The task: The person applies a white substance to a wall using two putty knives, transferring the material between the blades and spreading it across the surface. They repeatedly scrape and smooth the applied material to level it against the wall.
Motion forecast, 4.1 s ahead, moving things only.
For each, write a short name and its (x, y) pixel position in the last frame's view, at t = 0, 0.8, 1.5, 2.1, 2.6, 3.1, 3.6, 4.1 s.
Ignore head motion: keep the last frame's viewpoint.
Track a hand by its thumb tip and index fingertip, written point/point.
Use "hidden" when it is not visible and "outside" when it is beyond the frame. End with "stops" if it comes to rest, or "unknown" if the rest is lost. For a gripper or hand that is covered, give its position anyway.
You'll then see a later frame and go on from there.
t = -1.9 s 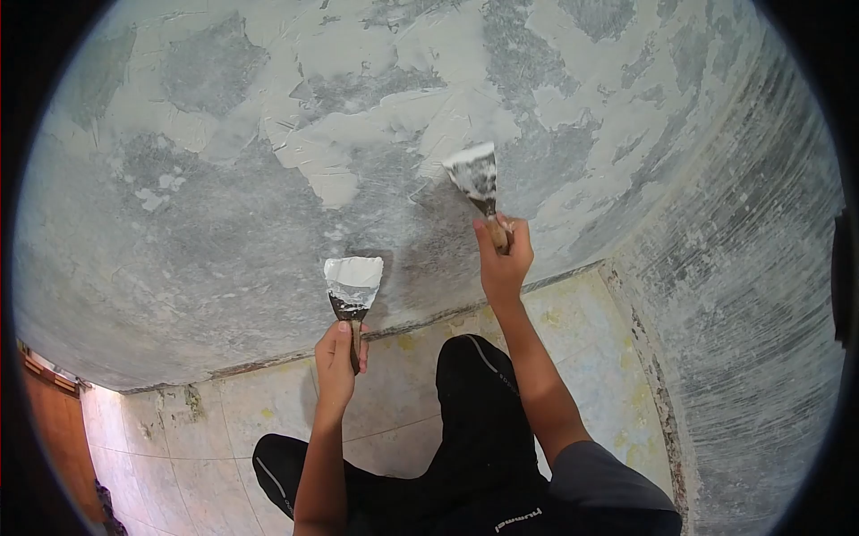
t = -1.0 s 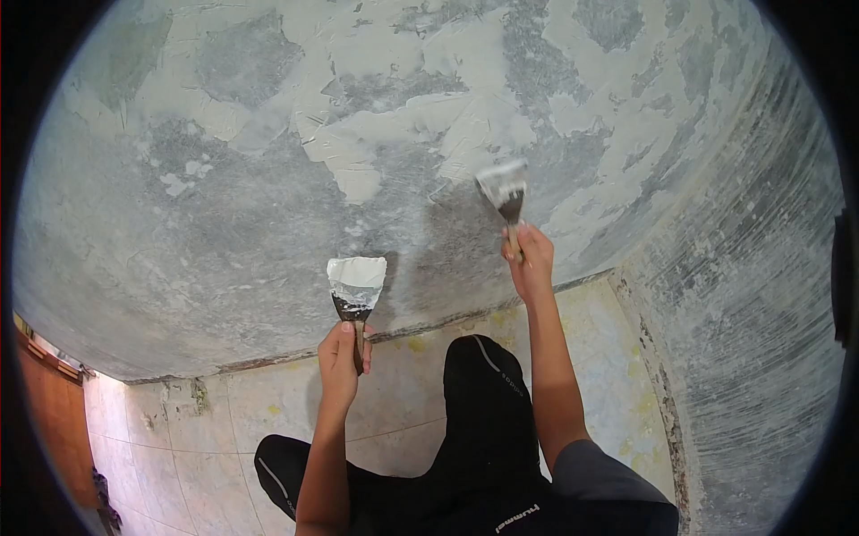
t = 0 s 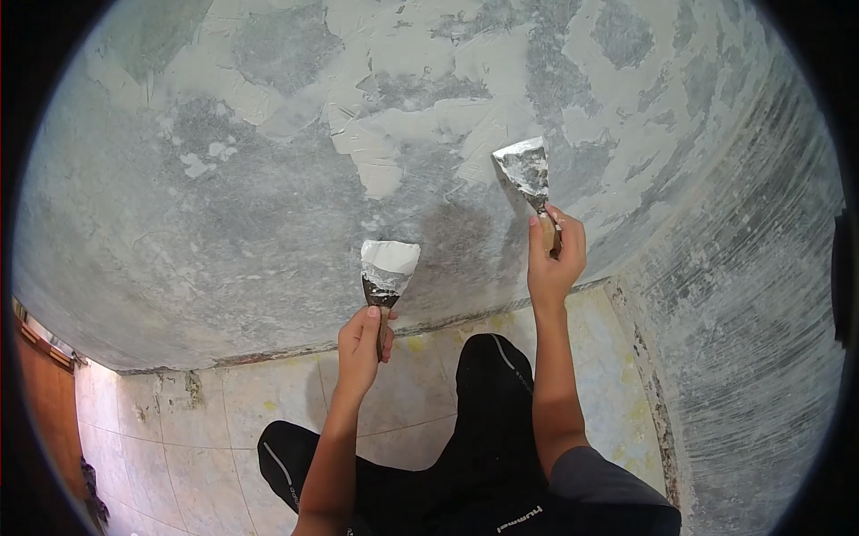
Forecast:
wide putty knife with wooden handle: (384, 288) (384, 290) (407, 278) (426, 269) (429, 202) (331, 313) (370, 355) (358, 353)
narrower putty knife with wooden handle: (534, 192) (532, 213) (527, 194) (592, 183) (626, 152) (531, 192) (484, 206) (482, 213)
right hand: (538, 221)/(547, 210) (535, 241)/(545, 235) (526, 222)/(536, 220) (594, 212)/(606, 206) (612, 169)/(617, 167) (531, 215)/(537, 209) (502, 233)/(505, 216) (501, 235)/(504, 222)

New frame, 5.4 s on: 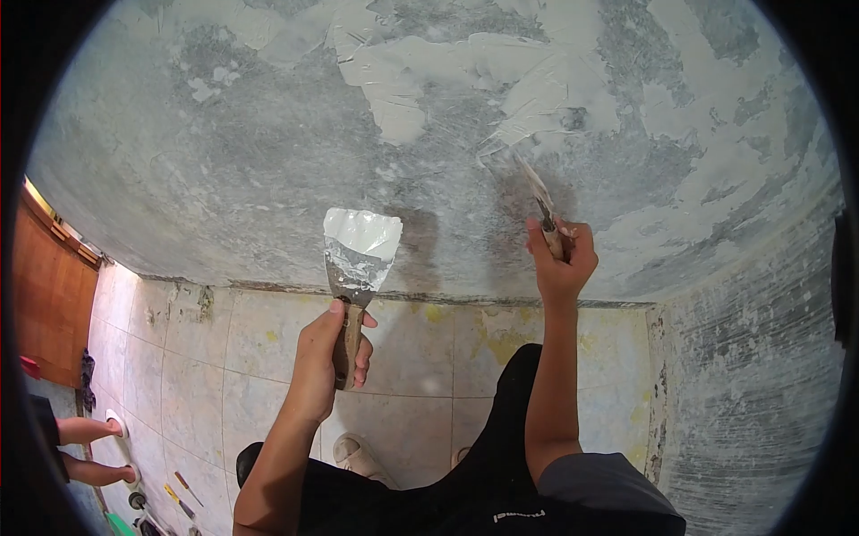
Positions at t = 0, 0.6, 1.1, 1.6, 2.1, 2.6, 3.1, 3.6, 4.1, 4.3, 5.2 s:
wide putty knife with wooden handle: (354, 284) (363, 282) (360, 285) (362, 289) (373, 284) (369, 279) (370, 279) (351, 263) (297, 234) (292, 235) (281, 215)
narrower putty knife with wooden handle: (544, 206) (520, 193) (531, 202) (528, 205) (520, 210) (526, 211) (493, 185) (474, 152) (449, 142) (407, 97) (553, 159)
left hand: (332, 297)/(368, 324) (341, 296)/(377, 326) (335, 300)/(372, 328) (338, 306)/(376, 334) (350, 297)/(384, 326) (346, 294)/(381, 324) (343, 295)/(382, 323) (328, 280)/(367, 306) (278, 253)/(320, 270) (274, 254)/(315, 272) (265, 233)/(308, 248)
right hand: (527, 228)/(550, 225) (525, 220)/(538, 206) (534, 226)/(547, 220) (529, 226)/(541, 223) (522, 230)/(535, 227) (525, 229)/(539, 223) (488, 222)/(509, 217) (464, 193)/(483, 187) (444, 174)/(463, 155) (439, 143)/(433, 121) (581, 203)/(579, 184)

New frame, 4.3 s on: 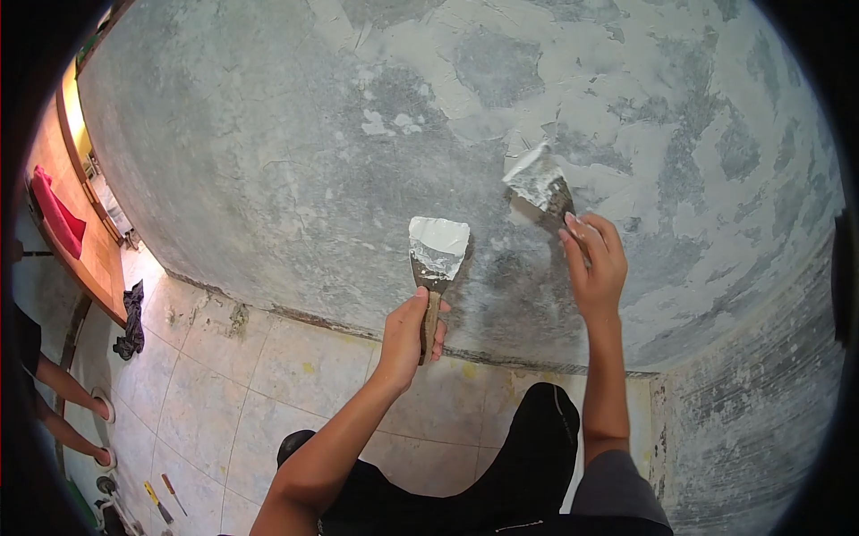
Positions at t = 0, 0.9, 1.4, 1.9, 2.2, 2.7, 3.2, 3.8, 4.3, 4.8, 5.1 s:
wide putty knife with wooden handle: (435, 276) (419, 257) (478, 305) hidden hidden hidden hidden (756, 65) (824, 216) (836, 256) hidden
narrower putty knife with wooden handle: (554, 200) (623, 253) (640, 281) (787, 305) (784, 283) (701, 242) (677, 169) (756, 290) hidden hidden (834, 272)
left hand: (419, 288)/(445, 310) (406, 269)/(433, 290) (468, 322)/(497, 351) unknown
right hand: (568, 234)/(571, 221) (635, 282)/(637, 269) (627, 298)/(629, 300) (798, 344)/(789, 365) (802, 320)/(789, 342) (722, 270)/(715, 278) (696, 187)/(697, 196) (768, 309)/(761, 337) unknown

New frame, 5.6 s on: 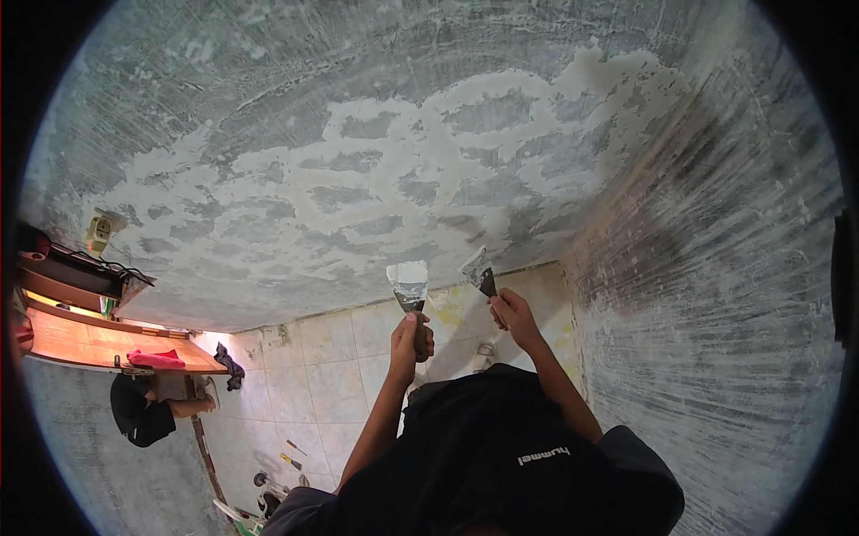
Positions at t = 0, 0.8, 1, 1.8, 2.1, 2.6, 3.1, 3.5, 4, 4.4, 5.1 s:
wide putty knife with wooden handle: (412, 300) (419, 291) (420, 295) (423, 319) (415, 340) (412, 311) (391, 295) (373, 307) (361, 314) (360, 312) (369, 305)
narrower putty knife with wooden handle: (485, 280) (508, 276) (513, 282) (528, 319) (524, 323) (461, 279) (435, 287) (435, 288) (419, 284) (415, 276) (432, 262)
left hand: (410, 314)/(426, 321) (429, 314)/(434, 313) (432, 320)/(435, 319) (428, 341)/(435, 340) (425, 364)/(428, 359) (419, 318)/(423, 326) (384, 302)/(399, 305) (370, 314)/(385, 309) (359, 320)/(371, 313) (359, 318)/(371, 311) (367, 312)/(381, 307)
right hand: (495, 298)/(490, 307) (511, 298)/(511, 304) (513, 302)/(513, 309) (528, 338)/(524, 342) (522, 338)/(515, 344) (464, 289)/(467, 284) (433, 294)/(436, 292) (434, 295)/(436, 295) (418, 292)/(421, 290) (418, 285)/(420, 284) (433, 272)/(434, 273)

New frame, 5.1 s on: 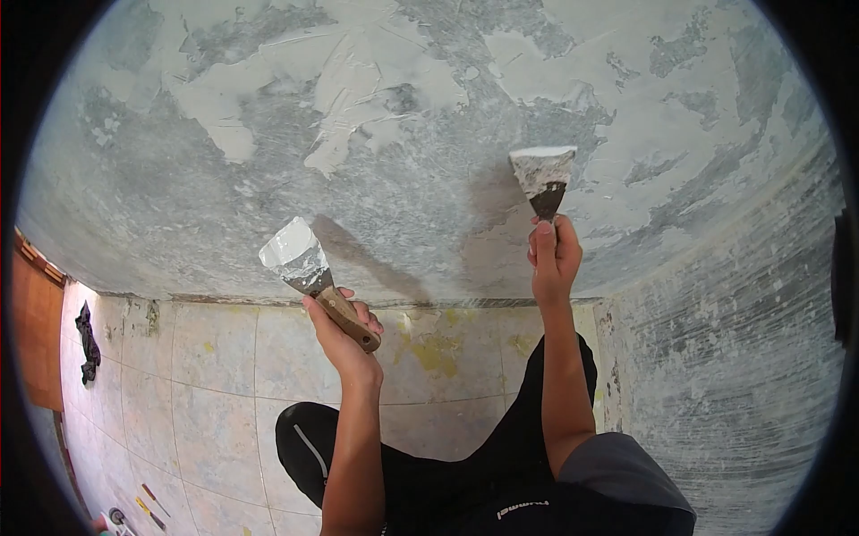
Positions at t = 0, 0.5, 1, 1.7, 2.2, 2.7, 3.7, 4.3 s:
wide putty knife with wooden handle: (314, 279) (329, 278) (338, 279) (343, 277) (341, 278) (337, 282) (407, 279) (406, 277)
narrower putty knife with wooden handle: (545, 197) (564, 192) (569, 175) (591, 194) (581, 181) (576, 173) (487, 221) (465, 256)
left hand: (304, 300)/(346, 296) (319, 299)/(360, 296) (328, 300)/(370, 298) (334, 300)/(376, 299) (332, 300)/(375, 298) (329, 306)/(371, 303) (407, 304)/(424, 317) (403, 301)/(421, 320)
right hand: (543, 223)/(533, 231) (563, 215)/(555, 227) (575, 209)/(568, 224) (582, 220)/(582, 212) (585, 217)/(590, 198) (585, 215)/(583, 209) (512, 256)/(510, 235) (489, 281)/(484, 260)

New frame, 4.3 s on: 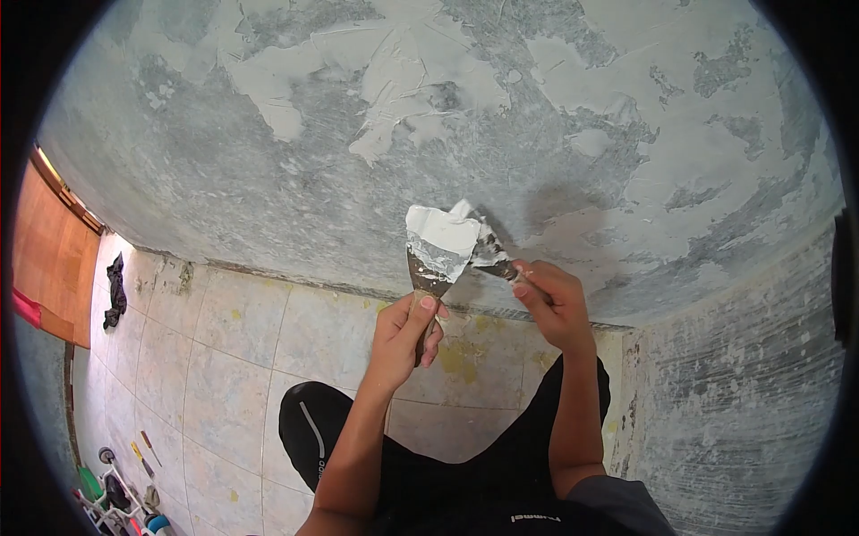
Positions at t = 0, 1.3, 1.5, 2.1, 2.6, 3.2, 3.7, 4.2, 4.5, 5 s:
wide putty knife with wooden handle: (434, 272) (420, 263) (431, 261) (443, 272) (447, 274) (451, 278) (434, 273) (419, 260) stops
narrower putty knife with wooden handle: (495, 260) (630, 231) (645, 213) (609, 195) (614, 211) (625, 217) (606, 217) (531, 244) (602, 193) (598, 188)
left hand: (427, 295)/(442, 317) (422, 286)/(439, 294) (433, 283)/(448, 292) (445, 293)/(456, 301) (447, 293)/(460, 302) (451, 299)/(460, 310) (438, 293)/(450, 307) (419, 279)/(430, 293) stops
right hand: (515, 288)/(514, 266) (633, 259)/(656, 231) (639, 242)/(662, 220) (596, 232)/(608, 222) (600, 240)/(616, 228) (613, 245)/(629, 231) (603, 253)/(622, 236) (557, 280)/(562, 256) (606, 232)/(622, 214) (597, 228)/(614, 212)

